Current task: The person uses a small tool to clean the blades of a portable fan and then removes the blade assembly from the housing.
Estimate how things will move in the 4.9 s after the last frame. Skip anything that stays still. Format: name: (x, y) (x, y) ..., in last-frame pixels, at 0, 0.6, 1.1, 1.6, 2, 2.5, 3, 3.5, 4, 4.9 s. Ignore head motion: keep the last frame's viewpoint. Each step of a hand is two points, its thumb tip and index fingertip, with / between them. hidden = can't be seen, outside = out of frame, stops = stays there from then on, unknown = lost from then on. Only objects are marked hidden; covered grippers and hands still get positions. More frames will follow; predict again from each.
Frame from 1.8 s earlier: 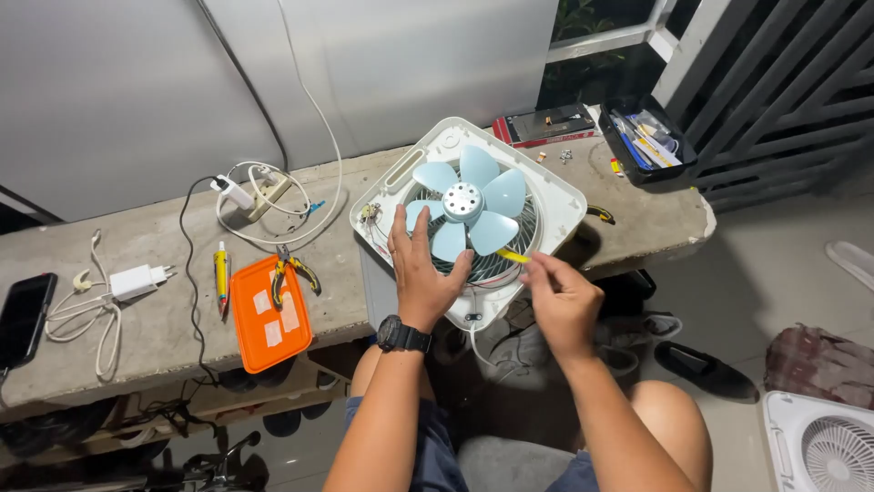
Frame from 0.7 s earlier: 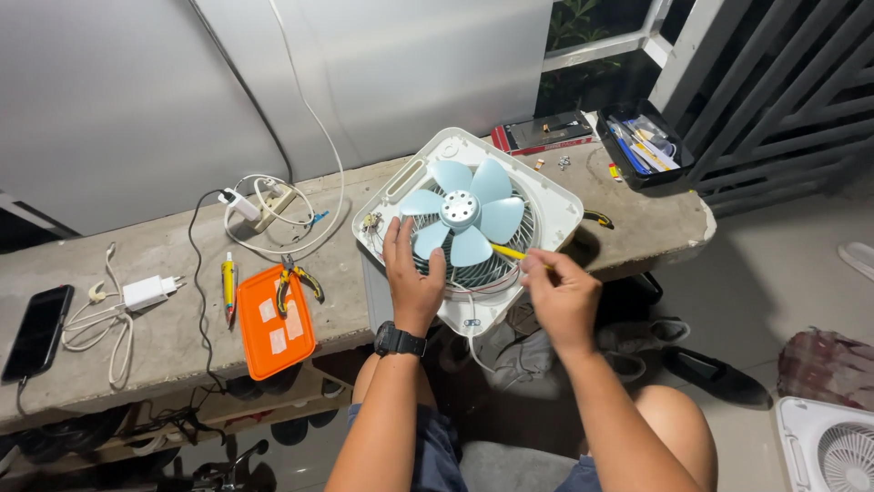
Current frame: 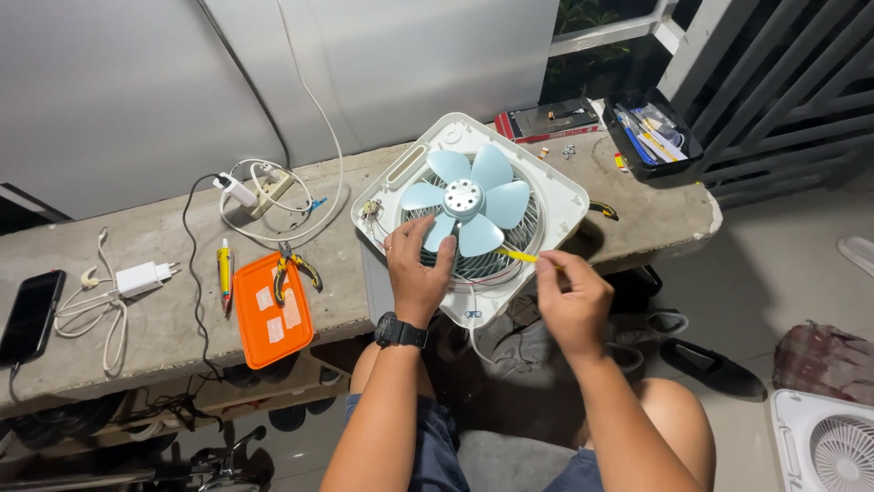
small yellow brush: (523, 256) (570, 212) (556, 203) (512, 238) (497, 263) (528, 233) (503, 263) (547, 202) (508, 224) (514, 228)
left hand: (451, 239)/(433, 218) (457, 242)/(432, 217) (466, 249)/(438, 219) (469, 251)/(439, 220) (468, 250)/(438, 220) (466, 250)/(439, 220) (460, 246)/(438, 219) (454, 244)/(436, 218) (451, 243)/(432, 213) (439, 238)/(428, 215)
right hand: (543, 257)/(542, 255) (591, 234)/(589, 228) (587, 222)/(580, 217) (549, 243)/(540, 244) (524, 264)/(518, 264) (561, 245)/(553, 247) (536, 265)/(531, 271) (576, 212)/(570, 210) (536, 231)/(531, 229) (552, 241)/(543, 239)

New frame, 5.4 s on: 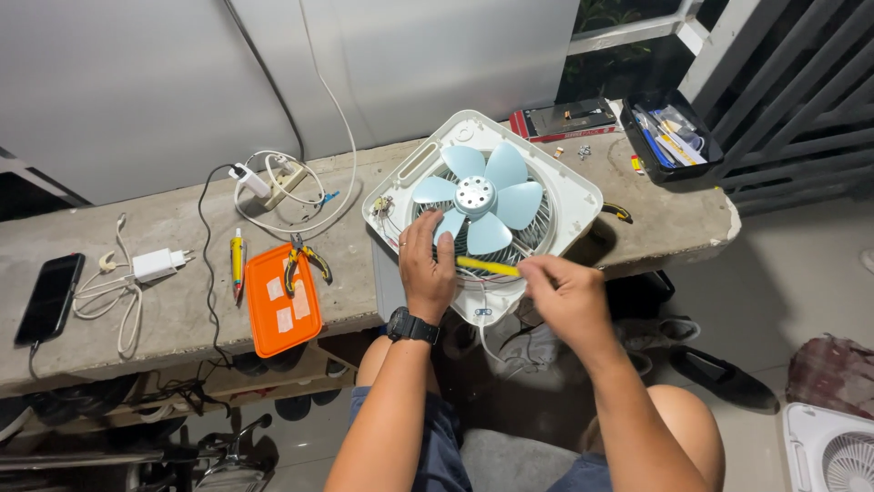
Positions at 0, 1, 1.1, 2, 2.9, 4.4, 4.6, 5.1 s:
small yellow brush: (492, 267) (511, 270) (520, 264) (519, 259) (508, 267) (511, 236) (514, 230) (508, 244)
left hand: (446, 234)/(442, 212) (442, 231)/(428, 212) (433, 228)/(426, 210) (437, 229)/(420, 201) (438, 228)/(419, 200) (471, 241)/(423, 202) stops
right hand: (525, 265)/(516, 269) (535, 264)/(531, 266) (552, 263)/(546, 263) (562, 263)/(551, 259) (543, 272)/(533, 267) (525, 243)/(517, 235) (533, 233)/(525, 227) (526, 254)/(514, 249)

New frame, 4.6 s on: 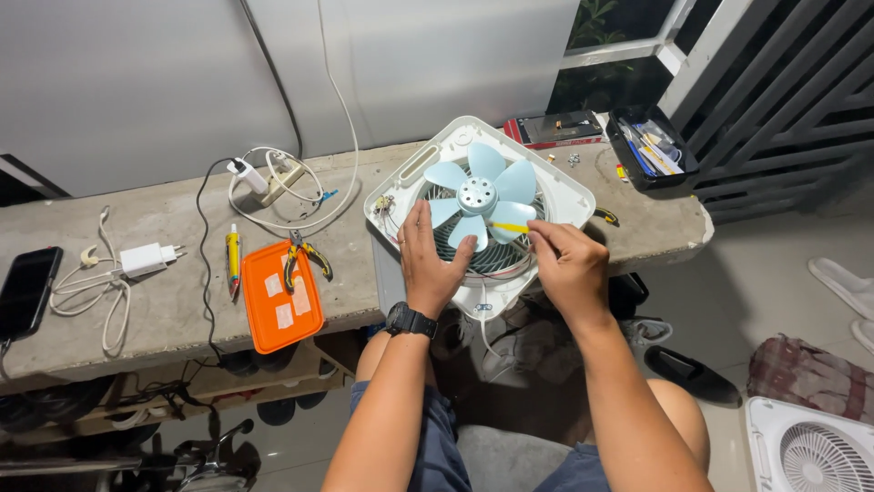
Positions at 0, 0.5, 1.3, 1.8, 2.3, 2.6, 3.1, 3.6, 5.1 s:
small yellow brush: (516, 228) (512, 242) (497, 244) (474, 266) (509, 254) (508, 233) (553, 252) (498, 248) (509, 247)
left hand: (474, 240)/(425, 202) (473, 239)/(424, 201) (473, 238)/(423, 200) (473, 239)/(423, 200) (481, 244)/(424, 198) (480, 241)/(426, 199) (424, 227)/(426, 205) (431, 224)/(427, 205) (431, 226)/(425, 205)
right hand: (534, 232)/(527, 226) (528, 251)/(518, 246) (505, 248)/(502, 239) (484, 271)/(475, 260) (528, 263)/(524, 252) (516, 254)/(513, 241) (581, 260)/(576, 253) (508, 252)/(502, 245) (529, 251)/(518, 246)

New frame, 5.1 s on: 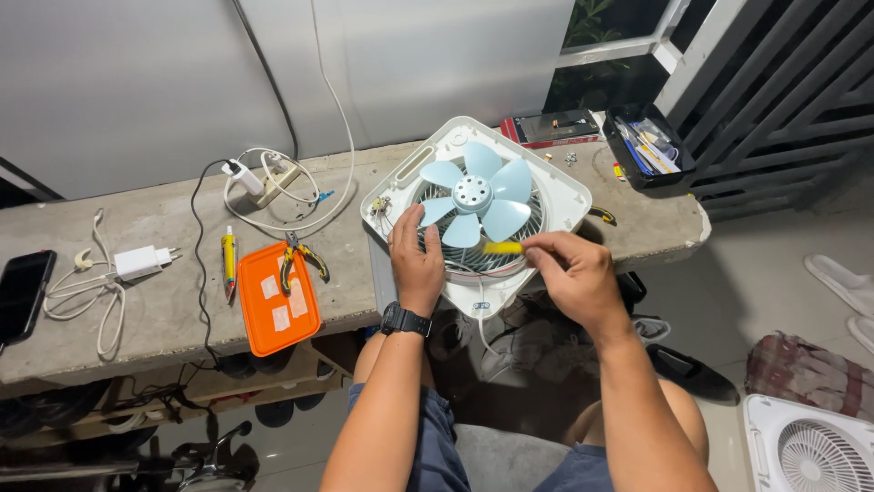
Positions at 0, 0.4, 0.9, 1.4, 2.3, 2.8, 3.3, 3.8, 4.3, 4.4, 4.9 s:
small yellow brush: (507, 247) (496, 245) (492, 240) (517, 241) (538, 239) (511, 247) (492, 265) (532, 243) (514, 238) (514, 247) (522, 251)
left hand: (429, 226)/(422, 206) (428, 226)/(421, 205) (430, 226)/(422, 206) (429, 227)/(421, 207) (447, 234)/(442, 212) (432, 229)/(435, 209) stops
right hand: (526, 251)/(516, 246) (512, 247)/(501, 240) (507, 251)/(493, 242) (543, 242)/(529, 238) (562, 246)/(555, 238) (525, 255)/(514, 245) (518, 271)/(504, 262) (558, 256)/(543, 249) (534, 246)/(521, 235) (537, 247)/(525, 240) (549, 246)/(534, 239)

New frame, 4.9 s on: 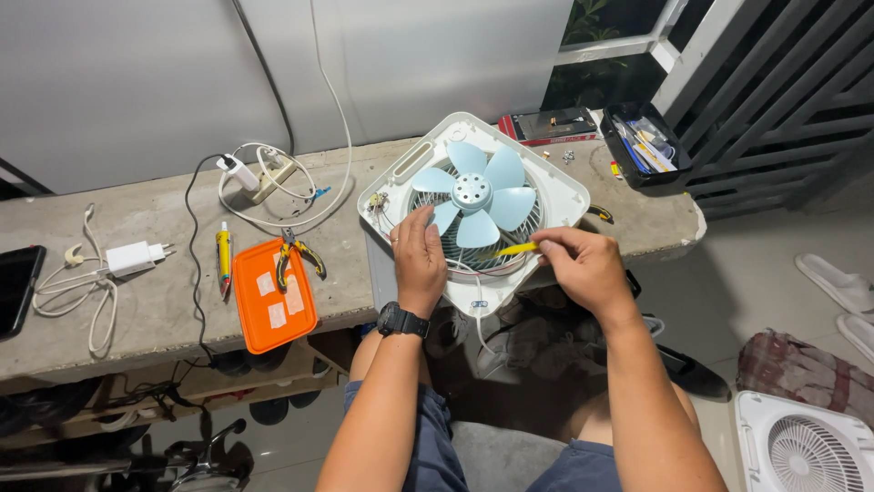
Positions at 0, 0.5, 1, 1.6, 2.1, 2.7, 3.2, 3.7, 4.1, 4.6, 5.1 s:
small yellow brush: (520, 249) (523, 222) (503, 225) (484, 216) (489, 223) (518, 213) (493, 285) (548, 236) (523, 243) (517, 241) (522, 227)
left hand: (432, 226)/(434, 206) (432, 225)/(435, 207) (430, 224)/(423, 209) (424, 227)/(423, 212) (425, 228)/(424, 213) (419, 221)/(416, 207) (428, 221)/(414, 204) (466, 242)/(412, 195) (466, 243)/(416, 196) (467, 242)/(417, 197) (460, 238)/(417, 196)
right hand: (547, 244)/(532, 237) (551, 225)/(536, 216) (536, 225)/(528, 225) (514, 213)/(506, 229) (525, 218)/(520, 247) (556, 219)/(548, 222) (533, 269)/(525, 280) (569, 244)/(566, 234) (535, 249)/(532, 238) (531, 247)/(525, 237) (552, 226)/(548, 228)

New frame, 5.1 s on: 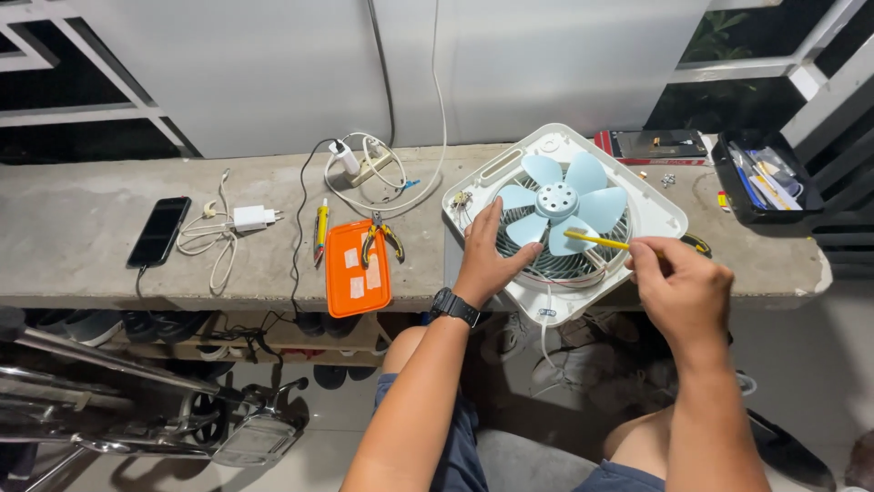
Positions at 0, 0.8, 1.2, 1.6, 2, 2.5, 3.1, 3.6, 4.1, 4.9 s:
small yellow brush: (605, 242) (566, 259) (583, 224) (568, 256) (599, 243) (607, 276) (739, 288) (752, 299) (745, 298) (769, 291)
left hand: (537, 244)/(501, 198) (526, 235)/(501, 201) (526, 232)/(508, 210) (519, 227)/(501, 205) (515, 226)/(499, 203) (492, 233)/(485, 225) (568, 354)/(568, 354) (624, 400)/(612, 396) (643, 395)/(658, 391) (627, 382)/(643, 376)
right hand: (638, 245)/(633, 247) (604, 249)/(597, 255) (617, 232)/(609, 234) (609, 254)/(601, 265) (636, 247)/(625, 254) (646, 282)/(642, 276) (776, 315)/(757, 316) (779, 325)/(762, 341) (770, 326)/(753, 341) (787, 334)/(770, 342)

